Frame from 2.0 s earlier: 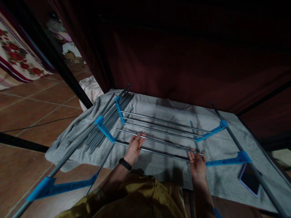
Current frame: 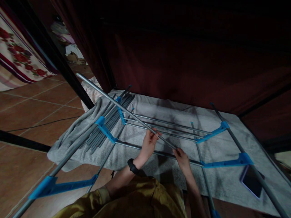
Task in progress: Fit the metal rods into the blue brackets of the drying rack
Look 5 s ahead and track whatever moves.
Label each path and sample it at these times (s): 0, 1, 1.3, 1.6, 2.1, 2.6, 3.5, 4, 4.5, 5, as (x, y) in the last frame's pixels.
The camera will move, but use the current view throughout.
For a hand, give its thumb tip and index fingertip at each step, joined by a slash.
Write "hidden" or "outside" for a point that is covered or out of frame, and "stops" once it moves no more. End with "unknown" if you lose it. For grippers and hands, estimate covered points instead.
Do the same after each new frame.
silver metal rod: (139, 121) (144, 104) (148, 94) (165, 95) (190, 117) (176, 128) (167, 145) (163, 145) (163, 145) (166, 145)
left hand: (159, 134)/(156, 131) (161, 138)/(160, 133) (159, 136)/(158, 130) (157, 134)/(157, 129) (154, 135)/(152, 139) (146, 137)/(144, 140) (145, 144)/(144, 143) (145, 144)/(144, 143) (143, 143)/(145, 143) (142, 141)/(144, 142)
right hand: (174, 149)/(174, 152) (162, 153)/(160, 153) (162, 155)/(161, 151) (164, 155)/(161, 152) (166, 154)/(163, 151) (171, 151)/(170, 150) (186, 151)/(186, 151) (188, 151)/(188, 151) (188, 150)/(188, 151) (190, 151)/(190, 151)

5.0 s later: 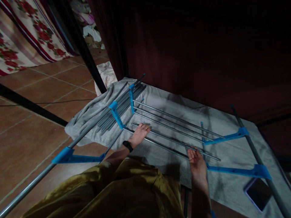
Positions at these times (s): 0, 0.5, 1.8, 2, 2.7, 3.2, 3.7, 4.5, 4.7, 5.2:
silver metal rod: (172, 140) (172, 140) (172, 136) (171, 135) (171, 133) (168, 134) (170, 136) stops
left hand: (148, 131)/(150, 133) (148, 131)/(150, 133) (140, 125)/(141, 123) unknown
right hand: (196, 150)/(196, 150) (199, 150)/(197, 151) (203, 149)/(204, 149) (206, 148)/(206, 150) (211, 148)/(208, 152) (207, 151)/(206, 151) (204, 152)/(204, 153) stops

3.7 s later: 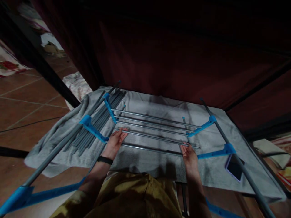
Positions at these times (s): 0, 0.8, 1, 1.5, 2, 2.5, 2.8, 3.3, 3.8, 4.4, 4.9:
silver metal rod: (157, 138) (156, 139) (157, 139) (157, 139) (157, 140) (157, 140) (156, 140) (151, 136) (155, 132) stops
left hand: (124, 131)/(123, 130) (128, 130)/(125, 134) (128, 130)/(125, 133) (125, 129)/(126, 130) (127, 132)/(123, 134) (126, 131)/(124, 131) (126, 132)/(122, 133) (123, 133)/(121, 132) (125, 132)/(126, 129) (126, 133)/(126, 129) (131, 131)/(131, 129)
right hand: (189, 145)/(189, 146) (189, 146)/(189, 146) (189, 146)/(189, 147) (189, 146)/(189, 147) (188, 146)/(189, 147) (188, 146)/(189, 146) (188, 146)/(188, 146) (190, 143)/(189, 145) (196, 135)/(197, 139) (199, 126)/(198, 130) (198, 126)/(197, 131)

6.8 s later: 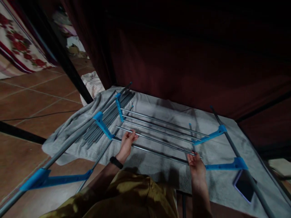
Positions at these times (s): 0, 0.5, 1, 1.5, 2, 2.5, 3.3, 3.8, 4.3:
silver metal rod: (156, 140) (156, 142) (157, 139) (160, 130) (163, 127) (162, 126) (159, 121) (163, 119) (162, 116)
left hand: (136, 131)/(134, 132) (127, 130)/(120, 127) (127, 130)/(123, 130) (132, 128)/(129, 129) (135, 126)/(133, 126) (134, 125)/(134, 124) (136, 118)/(132, 119) (136, 110)/(133, 115) (137, 105)/(135, 110)
right hand: (196, 155)/(196, 155) (197, 155)/(197, 156) (198, 149)/(197, 150) (209, 131)/(207, 131) (212, 126)/(211, 126) (212, 127)/(210, 127) (217, 135)/(221, 135) (214, 136)/(214, 134) (213, 135)/(214, 135)

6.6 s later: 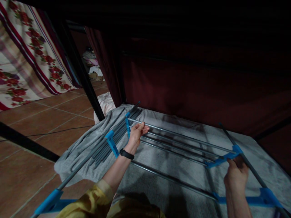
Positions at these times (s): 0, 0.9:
left hand: (145, 122)/(143, 126) (127, 120)/(128, 118)

